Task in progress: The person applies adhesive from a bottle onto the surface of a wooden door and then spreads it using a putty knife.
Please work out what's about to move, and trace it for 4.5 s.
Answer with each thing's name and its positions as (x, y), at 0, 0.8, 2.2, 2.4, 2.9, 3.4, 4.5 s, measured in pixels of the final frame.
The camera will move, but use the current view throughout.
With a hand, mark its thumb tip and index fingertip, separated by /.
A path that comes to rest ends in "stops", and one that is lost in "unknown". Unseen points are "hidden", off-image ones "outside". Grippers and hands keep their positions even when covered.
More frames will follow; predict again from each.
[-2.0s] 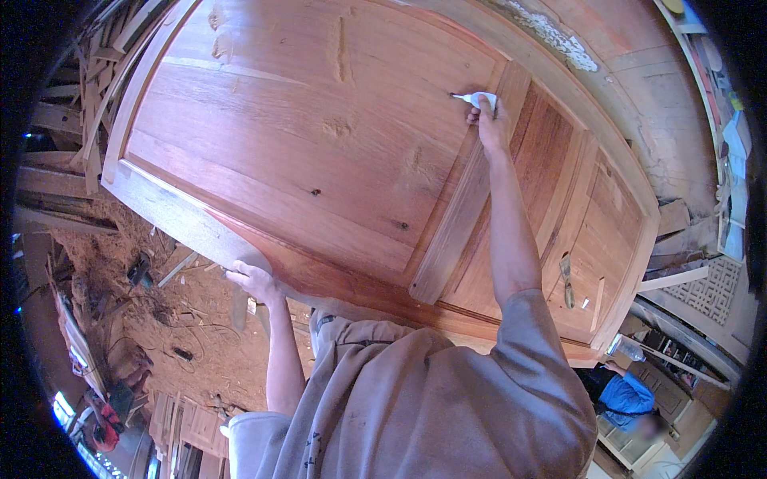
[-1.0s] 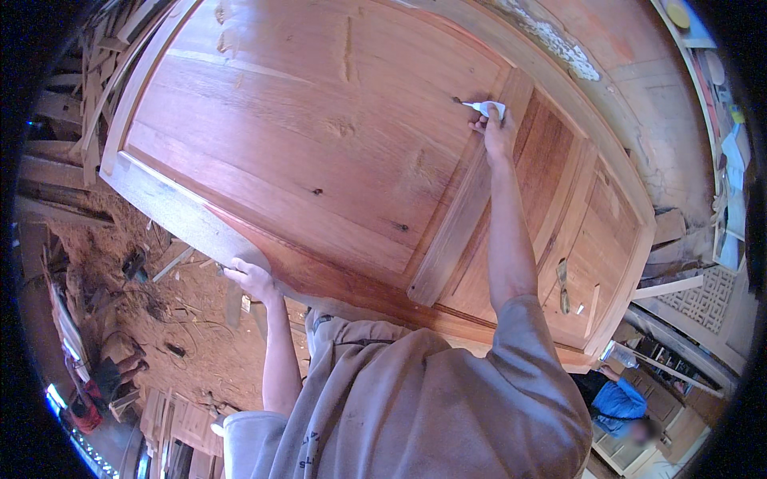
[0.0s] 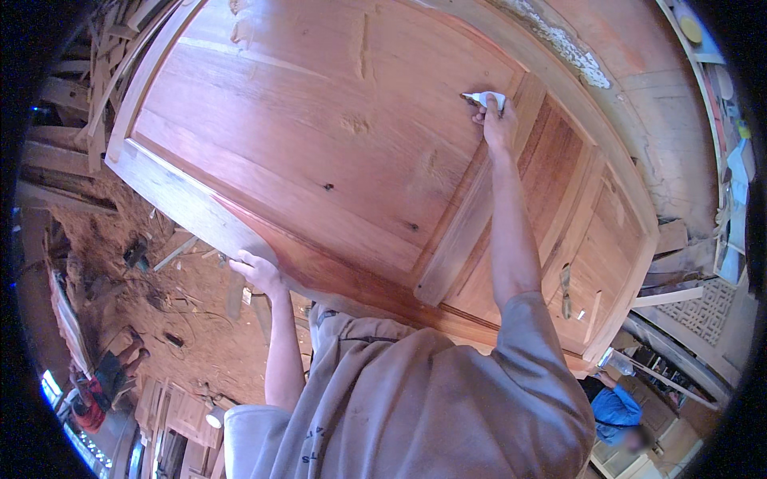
small white glue bottle: (489, 99) (483, 92) (510, 83) (510, 84) (510, 84) (532, 120) (484, 267)
left hand: (238, 251)/(234, 255) (239, 252)/(235, 255) (237, 255)/(230, 260) (237, 254)/(231, 259) (238, 254)/(231, 261) (240, 253)/(234, 261) (298, 310)/(301, 306)
right hand: (490, 95)/(487, 98) (484, 88)/(480, 92) (509, 78)/(507, 80) (510, 79)/(508, 81) (511, 78)/(508, 82) (537, 123)/(530, 120) (487, 265)/(474, 263)

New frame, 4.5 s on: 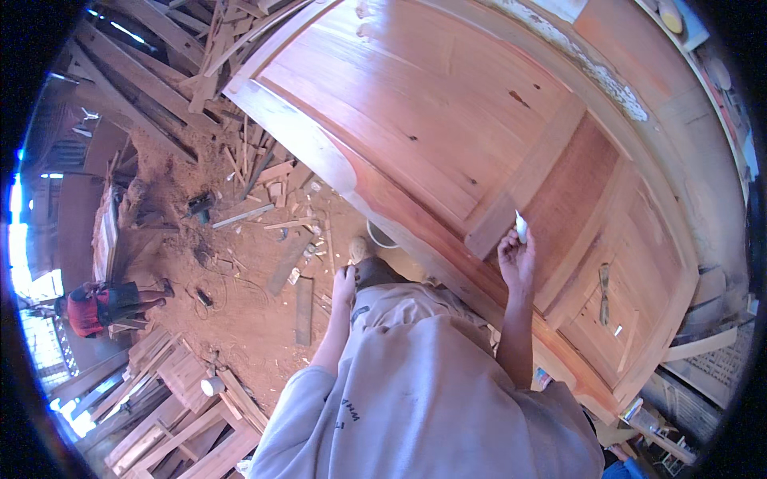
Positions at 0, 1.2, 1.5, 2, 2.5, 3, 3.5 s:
small white glue bottle: (521, 228) (487, 73) (503, 72) stops
left hand: (341, 268)/(343, 268) (240, 128)/(246, 144) (240, 135)/(246, 151) (238, 139)/(241, 153) (239, 140)/(242, 153) (239, 134)/(242, 147) (239, 124)/(242, 140)
right hand: (524, 226)/(512, 222) (494, 75)/(486, 74) (506, 68)/(502, 73) stops

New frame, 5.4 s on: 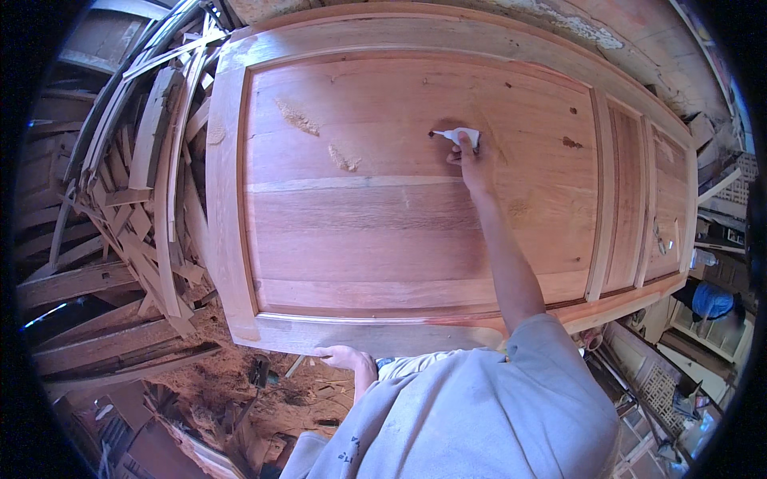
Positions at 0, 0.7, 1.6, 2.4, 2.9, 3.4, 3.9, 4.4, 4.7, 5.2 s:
small white glue bottle: (463, 137) (454, 86) (455, 85) (383, 69) (364, 71) (364, 70) (366, 69) (376, 67) (387, 106) (390, 279)
left hand: (314, 351)/(320, 350) (316, 354)/(321, 351) (317, 353)/(321, 350) (321, 352)/(325, 350) (321, 354)/(326, 353) (321, 354)/(325, 354) (321, 354)/(325, 353) (323, 353)/(327, 352) (324, 351)/(328, 349) (319, 338)/(327, 335)
right hand: (462, 132)/(459, 135) (453, 81)/(450, 84) (452, 80)/(450, 84) (380, 66)/(379, 73) (359, 66)/(363, 71) (359, 64)/(364, 70) (362, 64)/(363, 71) (372, 65)/(371, 73) (390, 103)/(379, 105) (395, 273)/(381, 279)

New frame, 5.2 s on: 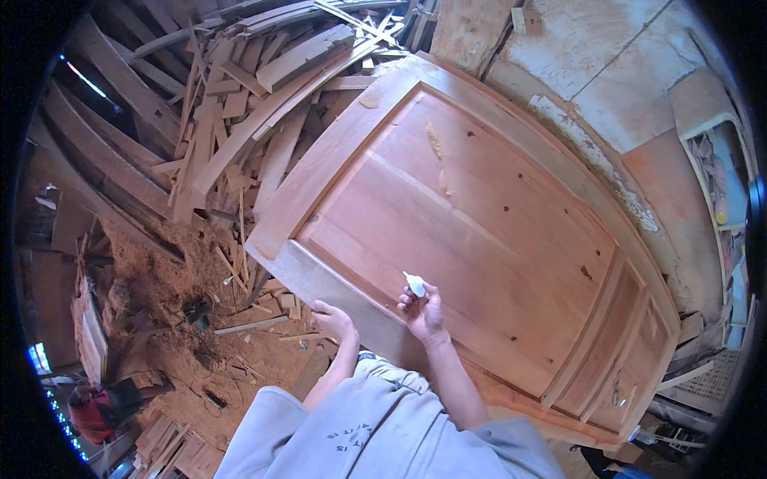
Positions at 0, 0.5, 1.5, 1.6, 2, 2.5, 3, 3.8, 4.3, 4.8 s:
small white glue bottle: (416, 285) (473, 326) (447, 320) (438, 303) (396, 251) (388, 226) (378, 218) (329, 244) (302, 244) (303, 244)
left hand: (312, 304)/(314, 309) (312, 301)/(313, 303) (282, 321)/(293, 321) (259, 304)/(271, 303) (217, 257)/(225, 257) (228, 258)/(243, 257) (228, 266)/(245, 254) (229, 256)/(246, 248) stops
right hand: (423, 283)/(409, 282) (480, 326)/(468, 324) (455, 319)/(443, 316) (446, 303)/(433, 300) (407, 248)/(391, 247) (398, 221)/(384, 221) (388, 212)/(373, 215) (335, 235)/(331, 242) (300, 240)/(302, 245) (300, 240)/(303, 245)

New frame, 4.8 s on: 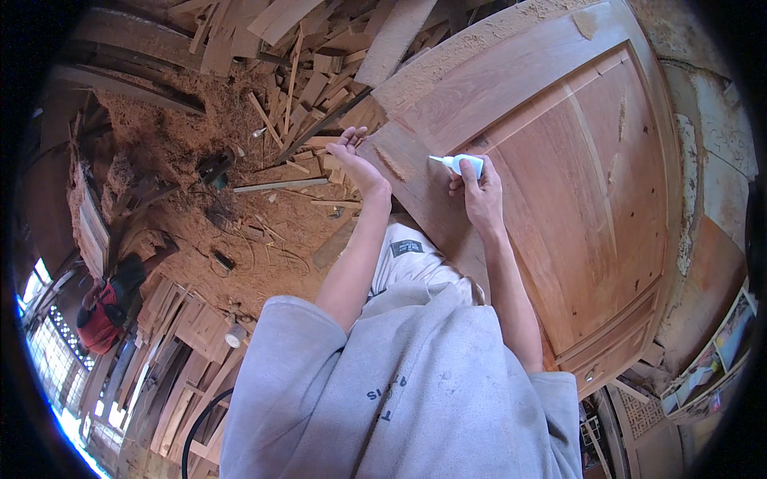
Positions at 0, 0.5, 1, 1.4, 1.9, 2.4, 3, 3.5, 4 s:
small white glue bottle: (464, 165) (501, 154) (611, 113) (637, 58) (628, 23) stops
left hand: (325, 147)/(353, 129) (325, 148)/(353, 129) (316, 152)/(345, 136) (316, 148)/(348, 140) (312, 151)/(342, 146) (314, 150)/(343, 148) (313, 152)/(341, 148) (314, 150)/(342, 147) (308, 158)/(336, 146)
right hand: (464, 161)/(459, 163) (512, 151)/(497, 152) (620, 117)/(611, 112) (645, 63)/(637, 59) (631, 21)/(624, 22) stops

